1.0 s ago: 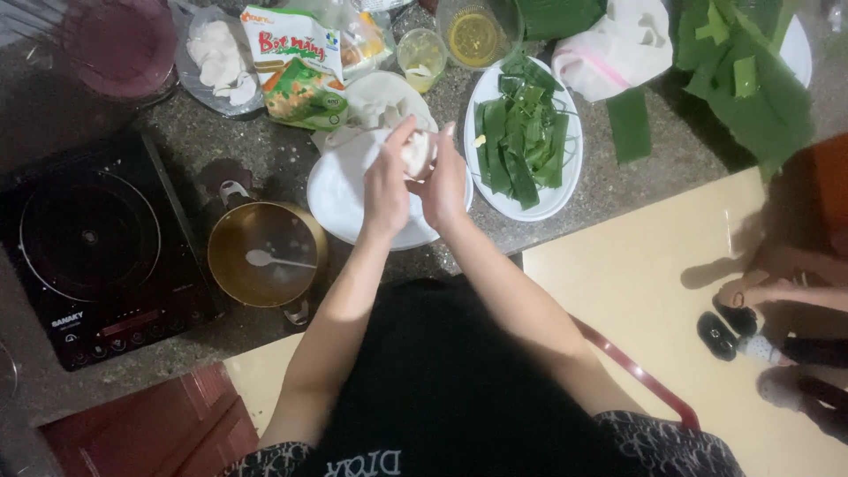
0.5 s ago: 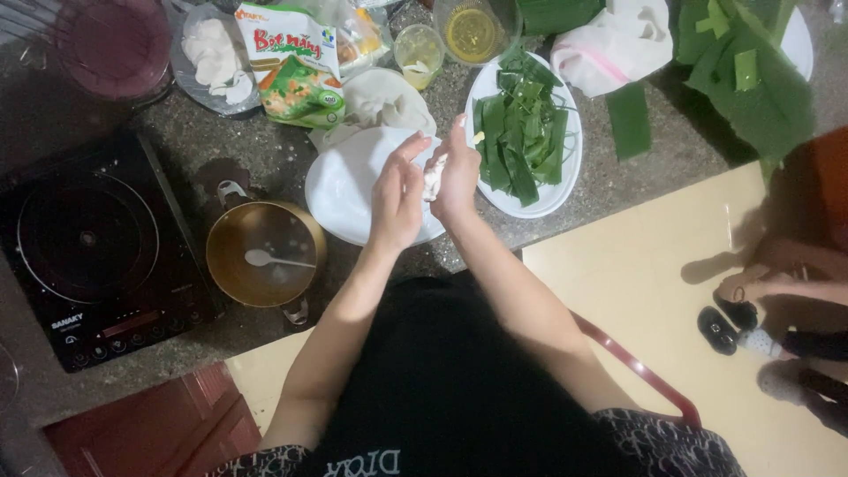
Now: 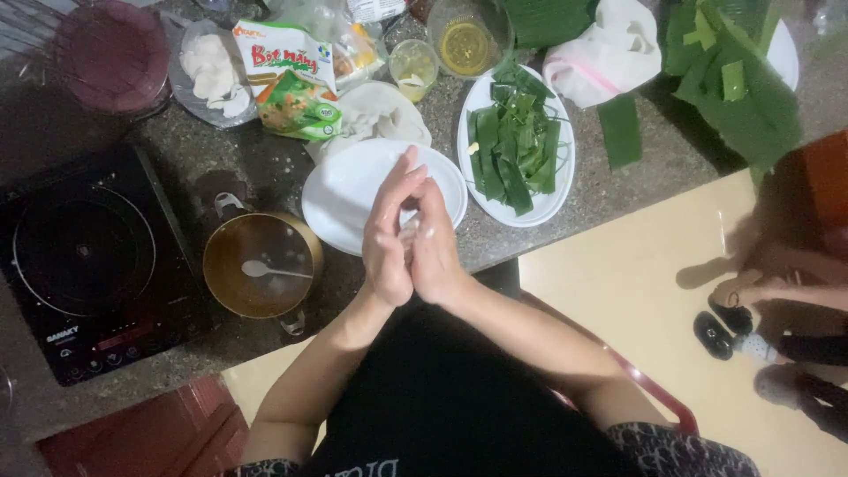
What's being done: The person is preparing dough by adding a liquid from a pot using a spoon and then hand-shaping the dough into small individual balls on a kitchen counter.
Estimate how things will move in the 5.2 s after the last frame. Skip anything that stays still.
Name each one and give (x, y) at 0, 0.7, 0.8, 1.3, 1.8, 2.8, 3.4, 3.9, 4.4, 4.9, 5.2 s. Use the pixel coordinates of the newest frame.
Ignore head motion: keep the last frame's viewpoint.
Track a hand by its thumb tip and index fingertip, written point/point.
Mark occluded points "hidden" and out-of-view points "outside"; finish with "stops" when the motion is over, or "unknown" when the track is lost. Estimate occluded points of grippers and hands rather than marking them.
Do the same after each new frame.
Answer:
lump of white dough: (409, 231) (378, 203) (378, 202) (406, 213) (418, 201) (438, 181) (416, 181) (433, 205) (463, 257) (482, 296) (431, 174)
left hand: (376, 232)/(424, 165) (331, 143)/(369, 188) (318, 144)/(363, 184) (391, 197)/(420, 172) (400, 385)/(444, 315) (463, 221)/(451, 179) (390, 170)/(393, 167) (400, 205)/(402, 196) (401, 280)/(426, 263) (415, 328)/(438, 297) (401, 193)/(401, 159)
right hand: (410, 217)/(400, 187) (422, 152)/(424, 117) (421, 145)/(411, 126) (452, 165)/(386, 137) (487, 174)/(397, 109) (506, 131)/(437, 133) (413, 172)/(411, 157) (434, 192)/(418, 181) (480, 288)/(447, 226) (488, 323)/(472, 277) (432, 184)/(434, 147)

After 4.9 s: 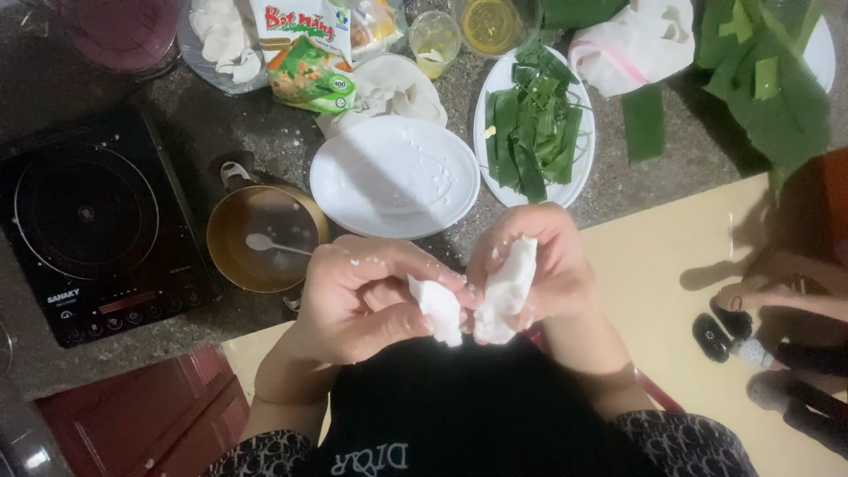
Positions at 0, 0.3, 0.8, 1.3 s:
lump of white dough: (501, 291) (451, 159) (385, 161) (373, 197)
left hand: (431, 321)/(457, 290) (419, 177)/(420, 141) (366, 141)/(394, 145) (363, 166)/(380, 185)
right hand: (504, 319)/(490, 270) (452, 170)/(455, 130) (402, 186)/(388, 154) (474, 195)/(435, 205)

